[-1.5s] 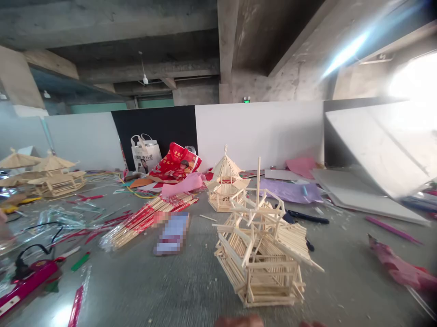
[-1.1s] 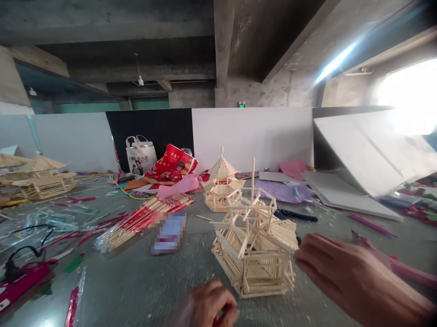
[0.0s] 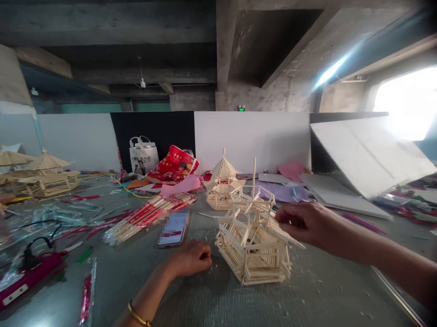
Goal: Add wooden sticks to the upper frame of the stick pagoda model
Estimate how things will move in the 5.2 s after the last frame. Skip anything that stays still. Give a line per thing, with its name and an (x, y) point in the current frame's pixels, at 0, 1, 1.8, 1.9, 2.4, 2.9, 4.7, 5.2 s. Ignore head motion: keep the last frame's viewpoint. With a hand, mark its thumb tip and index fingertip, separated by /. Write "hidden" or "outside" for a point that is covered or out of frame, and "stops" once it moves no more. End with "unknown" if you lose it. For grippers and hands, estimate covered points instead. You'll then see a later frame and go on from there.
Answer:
right hand: (285, 226)/(284, 229) (279, 226)/(281, 232) (265, 228)/(263, 231) (263, 229)/(260, 233) (265, 222)/(259, 223) (267, 220)/(264, 223) unknown

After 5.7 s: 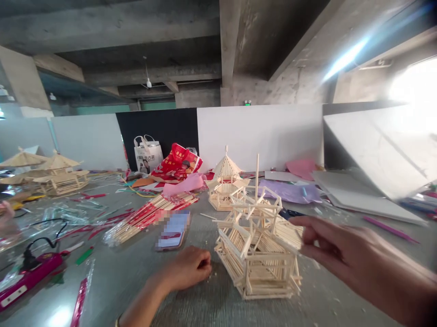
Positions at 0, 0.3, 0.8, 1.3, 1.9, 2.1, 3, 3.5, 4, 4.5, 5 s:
short wooden stick: hidden (284, 229) (263, 262) (255, 229) (257, 229) (258, 228) (259, 231) (259, 233) (269, 227) (278, 221) hidden
left hand: (207, 266)/(207, 273) (208, 266)/(205, 273) (251, 294)/(257, 272) (224, 269)/(226, 263) (227, 276)/(228, 272) (228, 276)/(229, 274) (227, 276)/(228, 277) (228, 277)/(229, 281) (260, 236)/(267, 235) (270, 234)/(267, 241) (261, 238)/(260, 250)
right hand: (306, 246)/(298, 231) (275, 228)/(265, 232) (298, 270)/(282, 273) (274, 238)/(269, 239) (275, 237)/(271, 238) (276, 236)/(274, 238) (274, 235)/(272, 238) (273, 238)/(271, 241) (285, 228)/(287, 232) (292, 225)/(297, 227) (346, 251)/(343, 245)

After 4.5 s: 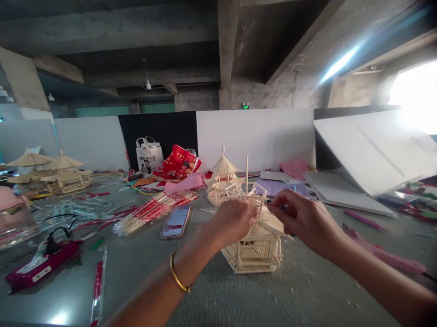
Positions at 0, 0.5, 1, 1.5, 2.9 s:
left hand: (255, 217)/(254, 222) (249, 221)/(248, 231) (248, 225)/(249, 233) stops
right hand: (271, 208)/(275, 210) (308, 225)/(309, 222) (328, 241)/(330, 243) (336, 262)/(337, 261) (330, 275)/(333, 283)

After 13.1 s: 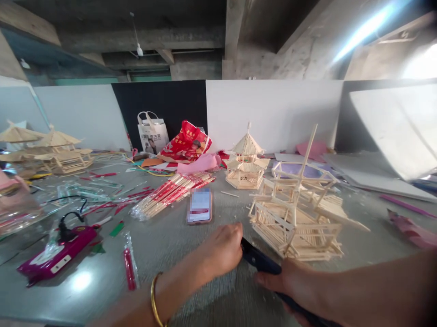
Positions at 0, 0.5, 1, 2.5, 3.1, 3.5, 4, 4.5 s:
short wooden stick: hidden (232, 233) hidden (340, 210) (333, 211) (328, 209) (331, 211) (333, 212)
left hand: (236, 244)/(243, 241) (232, 240)/(232, 229) (349, 218)/(357, 229) (316, 212)/(316, 218) (311, 211)/(314, 218) (311, 211)/(315, 216) (314, 212)/(317, 216) (316, 211)/(319, 217)

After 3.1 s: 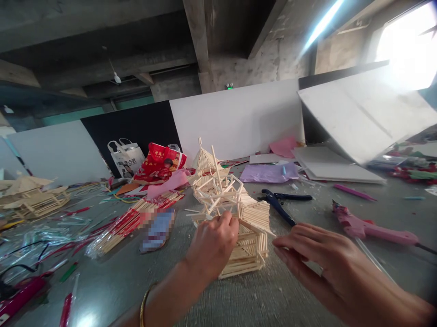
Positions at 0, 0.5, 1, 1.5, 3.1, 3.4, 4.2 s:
short wooden stick: (246, 224) (243, 222) (245, 224) (246, 226) hidden hidden (224, 218)
left hand: (224, 228)/(232, 233) (224, 229)/(233, 231) (227, 229)/(236, 230) (229, 227)/(236, 232) (229, 224)/(230, 230) (231, 225)/(232, 229) (227, 226)/(229, 211)
right hand: (285, 251)/(276, 255) (275, 264)/(271, 275) (267, 269)/(271, 285) (273, 276)/(274, 290) outside/(294, 318) (240, 267)/(230, 258) (238, 228)/(243, 236)

